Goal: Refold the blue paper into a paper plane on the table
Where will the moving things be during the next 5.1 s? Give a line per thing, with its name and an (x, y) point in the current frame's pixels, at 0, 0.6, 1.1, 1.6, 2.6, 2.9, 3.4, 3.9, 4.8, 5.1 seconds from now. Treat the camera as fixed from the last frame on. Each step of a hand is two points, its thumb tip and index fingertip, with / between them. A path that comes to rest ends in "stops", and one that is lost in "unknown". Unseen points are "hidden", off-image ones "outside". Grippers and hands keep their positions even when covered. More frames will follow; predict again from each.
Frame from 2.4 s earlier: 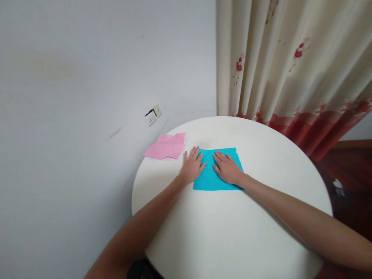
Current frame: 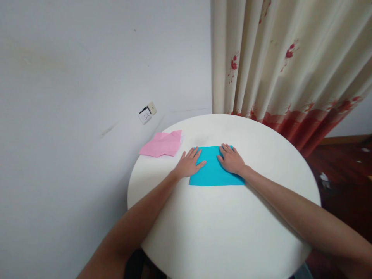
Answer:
blue paper sheet: (214, 167) (214, 167) (214, 167) (214, 167) (215, 166) (215, 166) (213, 163) (208, 153) (209, 163) (212, 163)
left hand: (205, 162)/(202, 150) (200, 157)/(202, 149) (209, 164)/(208, 151) (209, 166)/(205, 151) (207, 168)/(207, 154) (205, 165)/(206, 159) (199, 153)/(201, 154) (186, 142)/(185, 151) (194, 157)/(193, 151) (207, 165)/(212, 157)
right hand: (218, 156)/(219, 147) (208, 165)/(208, 153) (211, 163)/(209, 152) (217, 156)/(218, 147) (209, 169)/(209, 154) (211, 165)/(209, 157) (215, 155)/(216, 158) (224, 143)/(223, 146) (222, 151)/(221, 154) (221, 152)/(220, 155)

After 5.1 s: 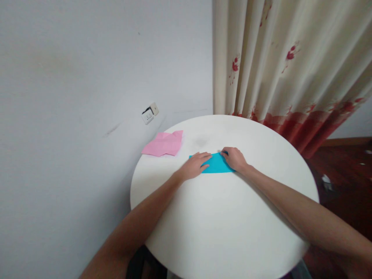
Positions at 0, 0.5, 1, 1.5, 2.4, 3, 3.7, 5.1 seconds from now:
left hand: (209, 165)/(213, 157) (212, 168)/(216, 157) (209, 164)/(210, 153) (206, 160)/(203, 150) (210, 163)/(210, 153) (211, 164)/(212, 154) unknown
right hand: (222, 153)/(222, 155) (214, 160)/(212, 152) (210, 163)/(210, 153) (210, 164)/(210, 154) (212, 163)/(211, 153) stops

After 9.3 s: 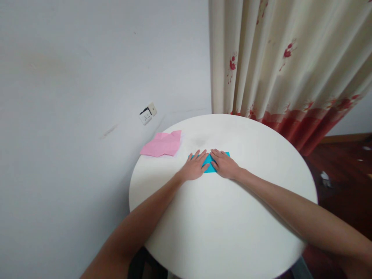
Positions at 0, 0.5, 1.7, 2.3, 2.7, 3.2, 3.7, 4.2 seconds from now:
right hand: (212, 163)/(210, 153) (211, 162)/(210, 153) (219, 154)/(220, 144) (210, 163)/(209, 153) (210, 163)/(209, 153) unknown

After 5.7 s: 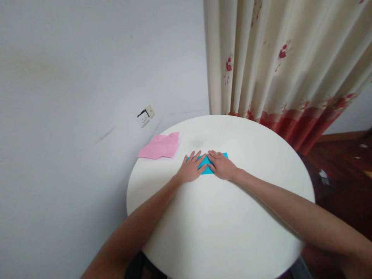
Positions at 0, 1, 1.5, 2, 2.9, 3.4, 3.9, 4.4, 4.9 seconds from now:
blue paper sheet: (207, 164) (207, 164) (207, 163) (207, 163) (206, 164) (210, 166) (204, 176) stops
right hand: (208, 165)/(207, 155) (208, 165)/(207, 154) (208, 165)/(207, 155) (208, 165)/(207, 154) (211, 163)/(210, 154) (217, 158)/(219, 159) (204, 170)/(204, 169) (203, 168)/(209, 174) (206, 162)/(203, 160)

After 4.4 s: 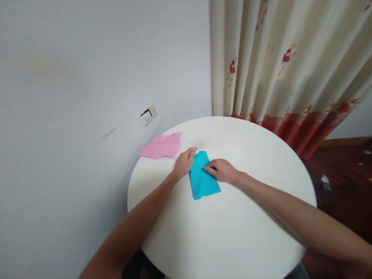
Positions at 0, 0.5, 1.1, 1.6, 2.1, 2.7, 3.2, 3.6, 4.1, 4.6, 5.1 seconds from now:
left hand: (194, 149)/(199, 150) (199, 160)/(204, 154) (200, 152)/(203, 148) (203, 159)/(203, 153) (209, 167)/(209, 155) (211, 169)/(212, 157) (210, 168)/(209, 159) (210, 167)/(211, 156) stops
right hand: (204, 169)/(210, 174) (207, 163)/(204, 161) (209, 157)/(205, 157) (221, 146)/(219, 155) (224, 151)/(223, 157) (215, 161)/(214, 152) (213, 165)/(210, 157) stops

